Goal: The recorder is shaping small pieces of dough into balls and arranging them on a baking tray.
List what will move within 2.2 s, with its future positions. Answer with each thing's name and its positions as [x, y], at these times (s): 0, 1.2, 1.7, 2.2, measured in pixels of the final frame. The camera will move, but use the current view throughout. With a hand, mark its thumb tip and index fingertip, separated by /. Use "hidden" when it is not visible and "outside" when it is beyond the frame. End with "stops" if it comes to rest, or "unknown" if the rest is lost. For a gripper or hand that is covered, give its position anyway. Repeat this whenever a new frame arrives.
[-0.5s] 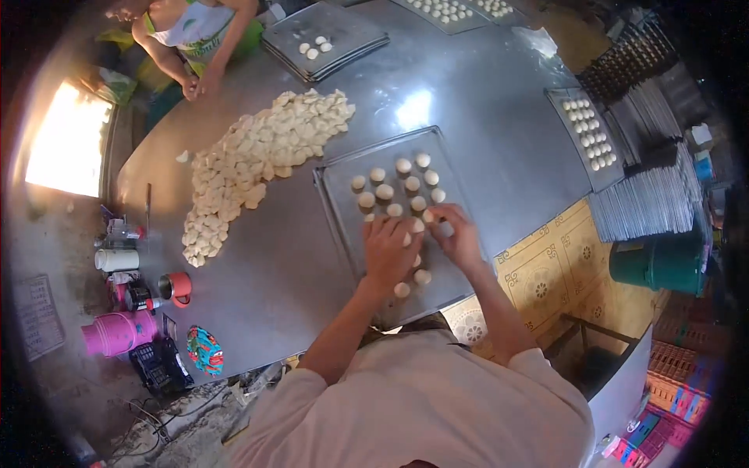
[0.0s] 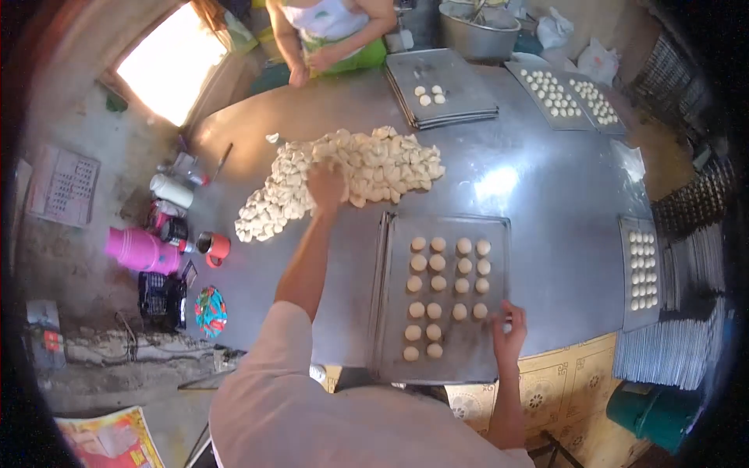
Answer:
small dough piece: hidden [345, 248] [333, 263] [333, 263]
small dough piece: hidden [260, 293] [274, 318] [304, 304]
small dough piece: hidden hidden [349, 314] [329, 301]
left hand: [347, 171]/[339, 165] [279, 284]/[277, 281] [289, 292]/[288, 282] [311, 313]/[310, 306]
right hand: [495, 316]/[502, 303] [343, 257]/[353, 256] [335, 296]/[342, 295] [330, 304]/[329, 299]

